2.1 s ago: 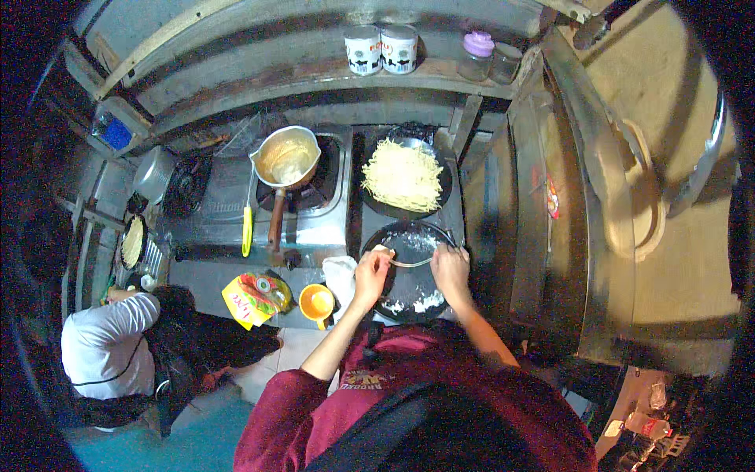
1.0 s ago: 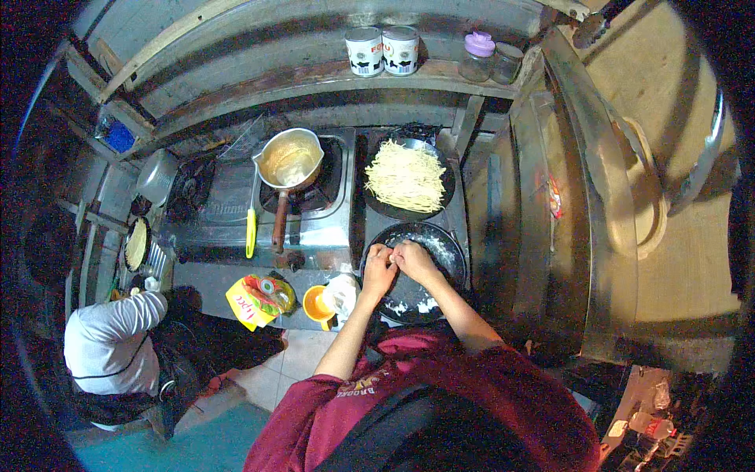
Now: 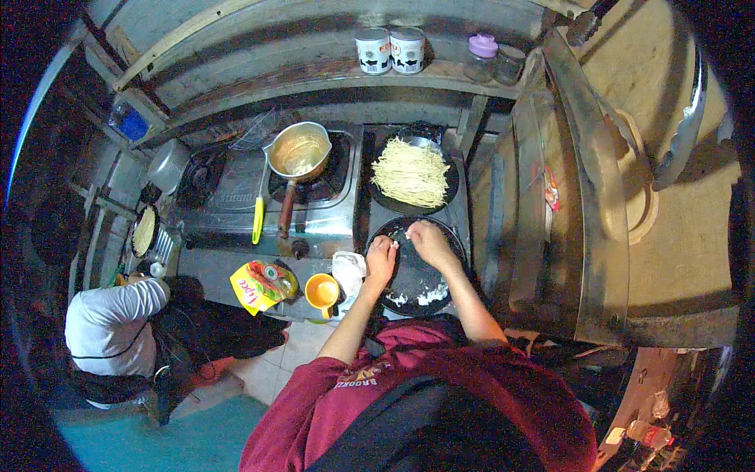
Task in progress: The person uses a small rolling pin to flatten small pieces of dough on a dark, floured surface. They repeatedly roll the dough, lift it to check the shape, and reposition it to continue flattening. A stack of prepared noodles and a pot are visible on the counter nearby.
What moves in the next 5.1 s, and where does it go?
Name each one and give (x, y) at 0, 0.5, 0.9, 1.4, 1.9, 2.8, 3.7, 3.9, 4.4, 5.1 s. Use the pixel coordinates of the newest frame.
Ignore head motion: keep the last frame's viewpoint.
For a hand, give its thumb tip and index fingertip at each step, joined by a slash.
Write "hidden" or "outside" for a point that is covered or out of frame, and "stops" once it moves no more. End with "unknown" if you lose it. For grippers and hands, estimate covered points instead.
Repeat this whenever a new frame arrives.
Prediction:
thin dough strand: (408, 235) hidden hidden hidden hidden (422, 268) hidden hidden (421, 267) (419, 267)
left hand: (395, 245)/(391, 244) (398, 258)/(397, 247) (434, 291)/(420, 261) (434, 305)/(420, 267) (432, 302)/(419, 262) (422, 299)/(409, 268) (431, 293)/(420, 263) (431, 307)/(419, 271) (429, 298)/(412, 259) (432, 294)/(415, 254)
right hand: (413, 232)/(412, 233) (420, 265)/(423, 264) (417, 288)/(418, 261) (418, 293)/(421, 264) (419, 299)/(426, 262) (423, 299)/(438, 268) (419, 293)/(421, 267) (419, 300)/(422, 270) (421, 298)/(431, 259) (416, 283)/(423, 253)

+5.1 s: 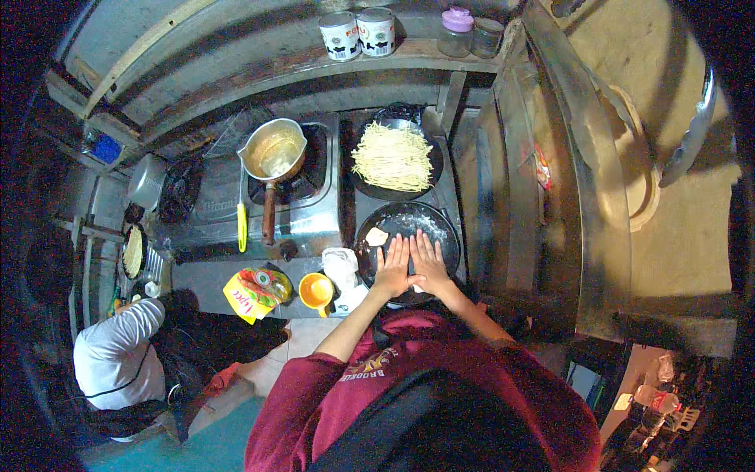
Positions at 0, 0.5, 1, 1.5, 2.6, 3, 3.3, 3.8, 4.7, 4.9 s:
left hand: (427, 280)/(405, 241) (423, 283)/(401, 246) (428, 289)/(407, 247) (426, 286)/(405, 247) (418, 290)/(396, 254) (408, 293)/(391, 254) (410, 281)/(389, 246) (407, 284)/(382, 251) (399, 290)/(377, 259) (397, 281)/(391, 257)
right hand: (410, 270)/(414, 239) (414, 285)/(417, 246) (412, 285)/(417, 249) (411, 278)/(409, 245) (407, 292)/(408, 255) (409, 293)/(414, 253) (407, 276)/(424, 233) (417, 290)/(434, 245) (422, 294)/(448, 255) (425, 282)/(440, 251)

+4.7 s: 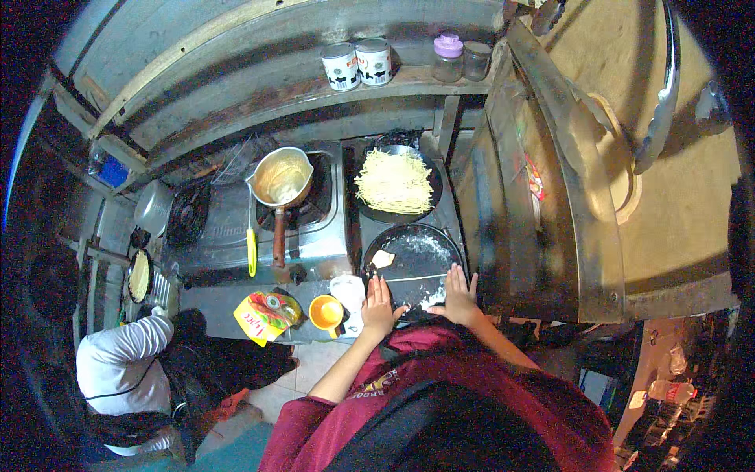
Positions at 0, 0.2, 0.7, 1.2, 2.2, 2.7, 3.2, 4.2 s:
thin dough strand: (416, 277) (420, 280) (419, 277) (399, 199) hidden hidden hidden hidden
left hand: (406, 309)/(383, 279) (403, 300)/(397, 277) (399, 280)/(397, 279) (371, 196)/(370, 191) (391, 260)/(388, 260) (386, 257)/(381, 253) (436, 300)/(418, 265) (433, 295)/(410, 259)
right hand: (428, 311)/(451, 271) (430, 299)/(443, 268) (440, 275)/(442, 276) (418, 200)/(422, 194) (404, 269)/(405, 269) (413, 279)/(417, 275) (413, 291)/(415, 262) (413, 284)/(417, 255)

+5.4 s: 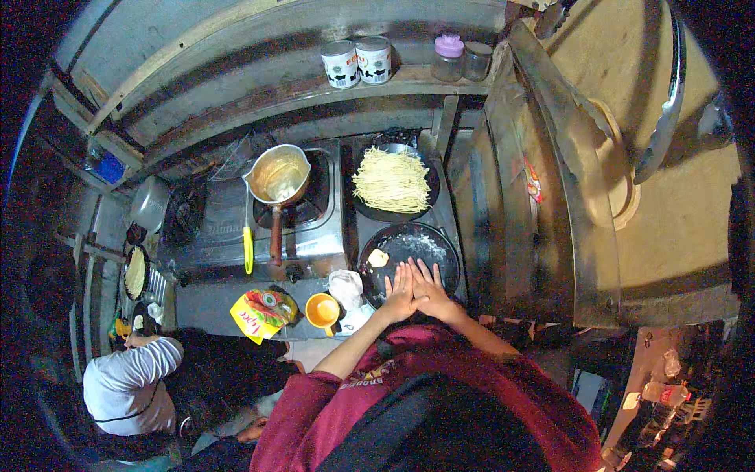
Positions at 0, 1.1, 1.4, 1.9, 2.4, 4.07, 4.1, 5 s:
left hand: (429, 299)/(406, 266) (430, 306)/(407, 269) (425, 314)/(403, 277) (426, 302)/(401, 264) (426, 293)/(402, 258) (395, 277)/(392, 271) (397, 276)/(394, 269) (417, 303)/(393, 267)
right hand: (409, 294)/(406, 267) (413, 293)/(409, 267) (413, 302)/(411, 272) (410, 294)/(415, 261) (408, 289)/(410, 257) (422, 271)/(422, 259) (419, 271)/(420, 257) (409, 298)/(409, 262)

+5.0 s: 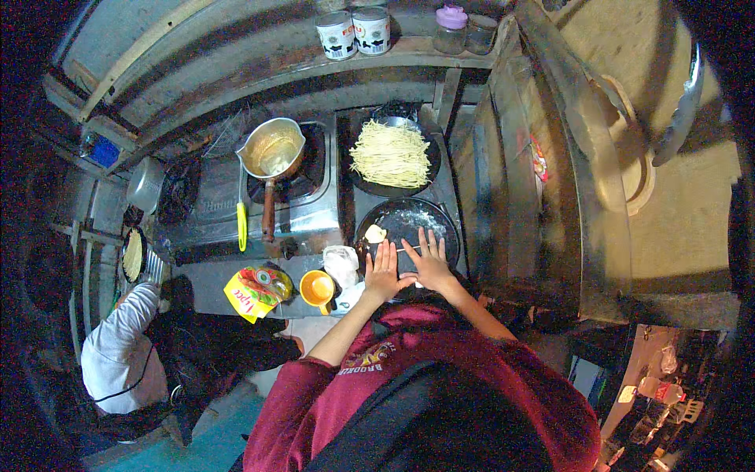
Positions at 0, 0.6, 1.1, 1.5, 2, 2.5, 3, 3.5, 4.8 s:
right hand: (407, 276)/(407, 239) (404, 283)/(405, 247) (403, 270)/(411, 231) (405, 270)/(418, 227) (408, 271)/(423, 227) (417, 259)/(428, 230) (433, 243)/(434, 239) (418, 256)/(424, 232) (434, 262)/(439, 242)

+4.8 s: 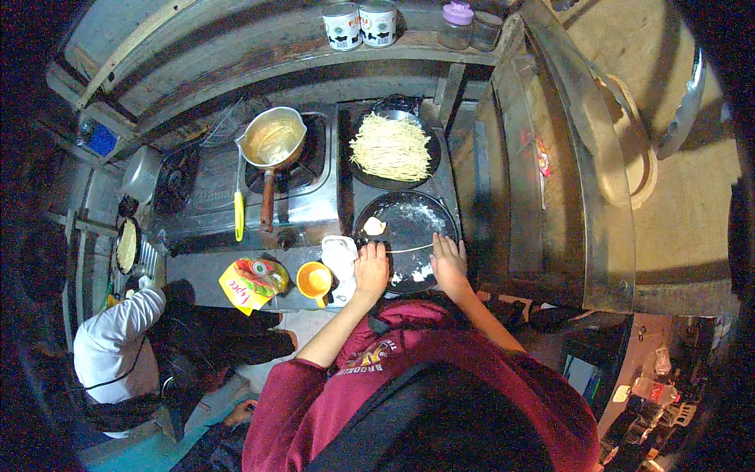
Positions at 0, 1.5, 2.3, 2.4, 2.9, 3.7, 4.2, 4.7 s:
thin dough strand: (409, 249) (393, 179) hidden hidden hidden hidden hidden hidden
thin dough strand: hidden hidden (405, 208) (409, 218) hidden hidden (409, 248) (406, 243)
left hand: (385, 261)/(380, 245) (373, 184)/(373, 178) (379, 222)/(374, 218) (376, 223)/(370, 219) (399, 249)/(393, 235) (401, 249)/(396, 238) (406, 250)/(403, 234) (399, 243)/(398, 238)
right hand: (432, 256)/(438, 236) (407, 191)/(408, 186) (403, 210)/(403, 208) (410, 217)/(412, 215) (408, 275)/(412, 244) (402, 280)/(414, 236) (402, 274)/(420, 229) (400, 271)/(416, 229)

